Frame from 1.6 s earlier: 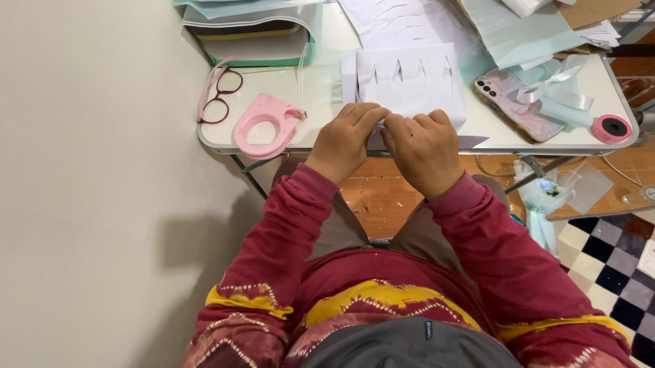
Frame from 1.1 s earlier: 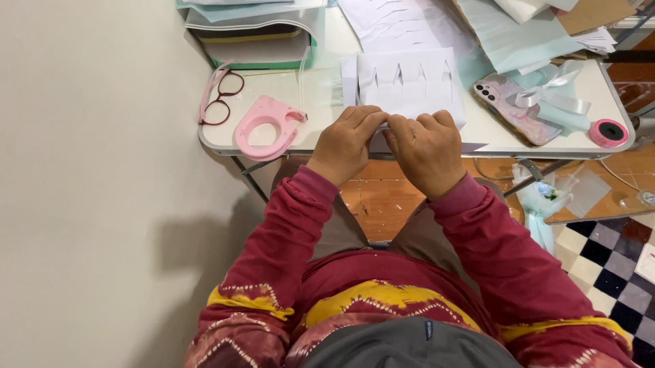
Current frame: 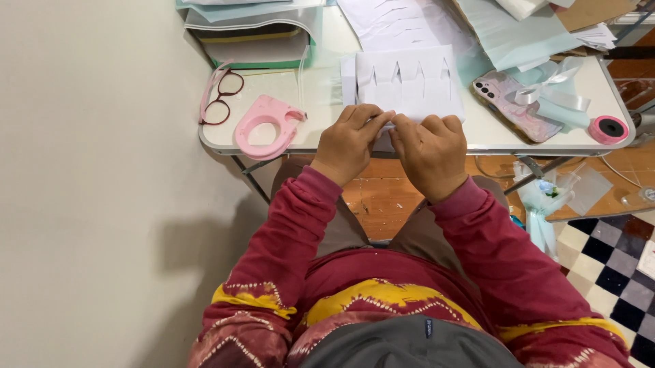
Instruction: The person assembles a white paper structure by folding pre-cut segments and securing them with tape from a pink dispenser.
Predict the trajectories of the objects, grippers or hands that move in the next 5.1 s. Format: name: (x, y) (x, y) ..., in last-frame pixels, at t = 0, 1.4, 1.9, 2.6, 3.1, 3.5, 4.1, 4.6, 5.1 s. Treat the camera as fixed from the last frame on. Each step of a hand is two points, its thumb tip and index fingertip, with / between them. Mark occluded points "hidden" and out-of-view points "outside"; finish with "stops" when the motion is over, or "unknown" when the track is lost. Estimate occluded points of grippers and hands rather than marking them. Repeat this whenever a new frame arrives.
left hand: (378, 130)/(389, 116) (381, 129)/(379, 123) (376, 126)/(383, 120) (380, 130)/(387, 116) (389, 134)/(397, 109) (388, 127)/(400, 110) (393, 152)/(371, 109) (366, 138)/(362, 137) (374, 142)/(367, 139)
right hand: (398, 123)/(398, 121) (390, 123)/(384, 114) (388, 118)/(399, 101) (463, 164)/(493, 109) (457, 134)/(464, 138) (448, 145)/(459, 146) (446, 149)/(449, 146) (450, 138)/(458, 144) (448, 129)/(459, 137)

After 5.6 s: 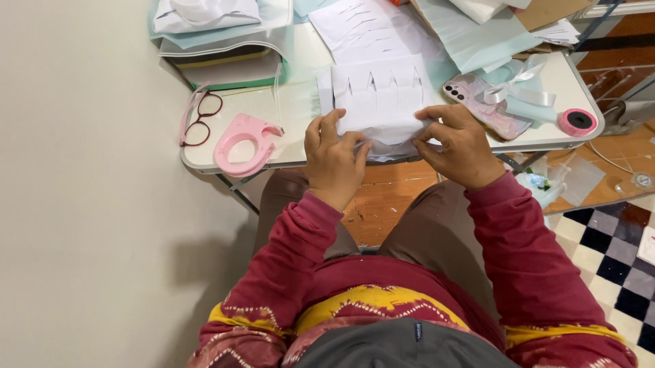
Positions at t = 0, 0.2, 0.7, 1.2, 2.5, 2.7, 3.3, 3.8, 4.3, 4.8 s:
white paper box with slits: (382, 104) (382, 104) (380, 103) (378, 100) (366, 96) (365, 96) (346, 103) (362, 106) stops
left hand: (366, 144)/(359, 141) (365, 145)/(360, 146) (366, 144)/(360, 144) (359, 135)/(353, 137) (358, 137)/(367, 142) (359, 131)/(367, 135) (350, 132)/(349, 141) (342, 127)/(312, 146) (333, 112)/(327, 124) (313, 121)/(324, 123)
right hand: (416, 136)/(423, 140) (415, 136)/(423, 140) (414, 136)/(423, 139) (415, 132)/(420, 133) (401, 122)/(407, 120) (395, 143)/(394, 97) (370, 184)/(356, 155) (416, 150)/(427, 128) (395, 139)/(411, 101) (472, 147)/(466, 123)

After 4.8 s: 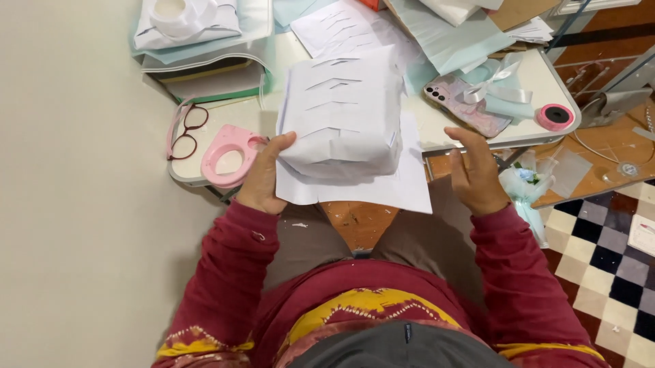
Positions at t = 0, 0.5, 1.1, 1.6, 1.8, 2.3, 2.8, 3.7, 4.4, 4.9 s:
white paper box with slits: (343, 118) (363, 111) (361, 118) (351, 113) (351, 112) (356, 108) (354, 110) (354, 109) (358, 115) (358, 115)
left hand: (297, 133)/(309, 134) (321, 104)/(326, 107) (394, 155)/(389, 105) (363, 146)/(381, 103) (362, 147)/(382, 107) (361, 201)/(360, 132) (338, 163)/(329, 161) (333, 152)/(345, 143) (261, 164)/(235, 149) (267, 178)/(257, 170)
right hand: (456, 151)/(448, 127) (421, 167)/(417, 167) (398, 179)/(394, 174) (407, 175)/(404, 174) (404, 174)/(402, 173) (400, 145)/(403, 139) (401, 135)/(403, 136) (405, 132)/(405, 132) (420, 196)/(437, 175) (402, 204)/(416, 181)

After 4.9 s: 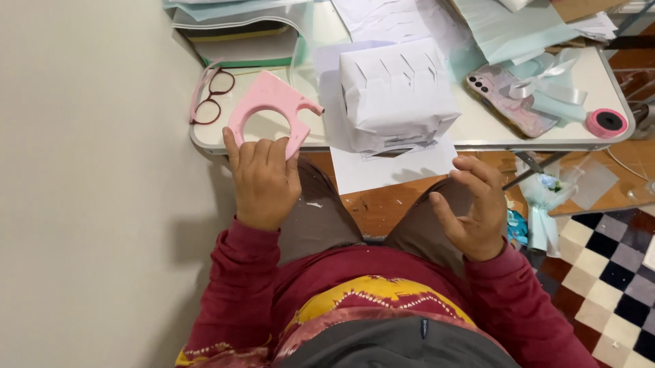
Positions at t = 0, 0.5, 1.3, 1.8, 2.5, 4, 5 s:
pink tape dispenser: (271, 116) (363, 151) (404, 197) (260, 122) stops
left hand: (294, 151)/(284, 141) (374, 198)/(371, 181) (381, 246)/(383, 229) (273, 151)/(263, 129) (381, 195)/(381, 128) (364, 129)/(368, 130) (362, 127)/(370, 128)
right hand: (434, 192)/(454, 170) (395, 195)/(406, 178) (469, 155)/(464, 162) (429, 178)/(446, 137) (439, 143)/(449, 120) (378, 152)/(378, 151) (394, 157)/(382, 117)

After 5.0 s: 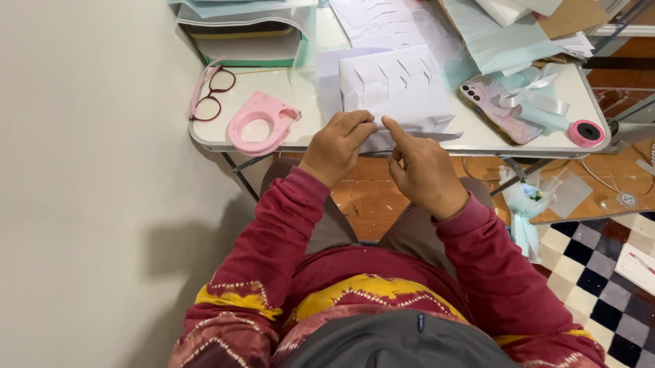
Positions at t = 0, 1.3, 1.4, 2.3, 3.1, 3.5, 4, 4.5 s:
pink tape dispenser: (262, 122) (262, 122) (262, 122) (262, 122) (364, 132) (368, 133) (372, 132) (374, 146)
left hand: (365, 129)/(373, 130) (361, 133)/(372, 126) (366, 137)/(372, 126) (315, 130)/(313, 109) (371, 176)/(373, 157) (373, 178)/(375, 157) (371, 178)/(373, 160) (357, 187)/(362, 171)
right hand: (394, 159)/(385, 120) (377, 131)/(375, 103) (377, 130)/(378, 102) (440, 135)/(453, 111) (396, 175)/(407, 151) (401, 175)/(413, 172) (432, 166)/(444, 167) (488, 139)/(506, 130)

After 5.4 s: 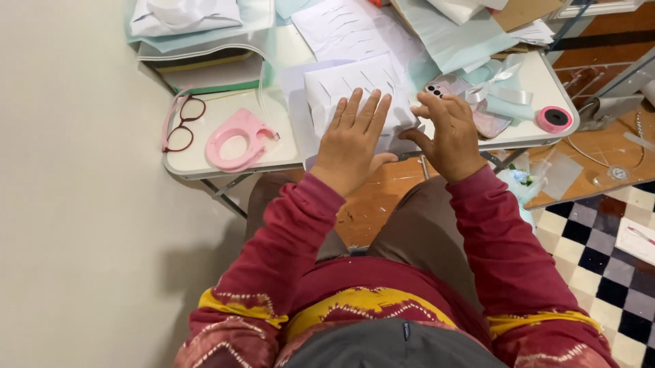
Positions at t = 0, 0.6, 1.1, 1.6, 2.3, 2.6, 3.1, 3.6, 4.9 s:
white paper box with slits: (357, 100) (359, 102) (357, 102) (356, 100) (362, 106) (362, 106) (360, 107) (365, 86) (364, 115)
left hand: (393, 159)/(388, 98) (388, 141)/(384, 109) (387, 142)/(385, 109) (387, 139)/(386, 109) (374, 129)/(357, 79) (327, 66)/(306, 51) (331, 67)/(316, 72) (337, 111)/(314, 113) (312, 171)/(312, 135)
right hand: (401, 134)/(420, 91) (426, 139)/(426, 137) (409, 151)/(414, 113) (400, 133)/(398, 105) (432, 151)/(454, 134) (372, 187)/(378, 167) (352, 191)/(373, 145) (389, 155)/(415, 99) (400, 161)/(420, 138)

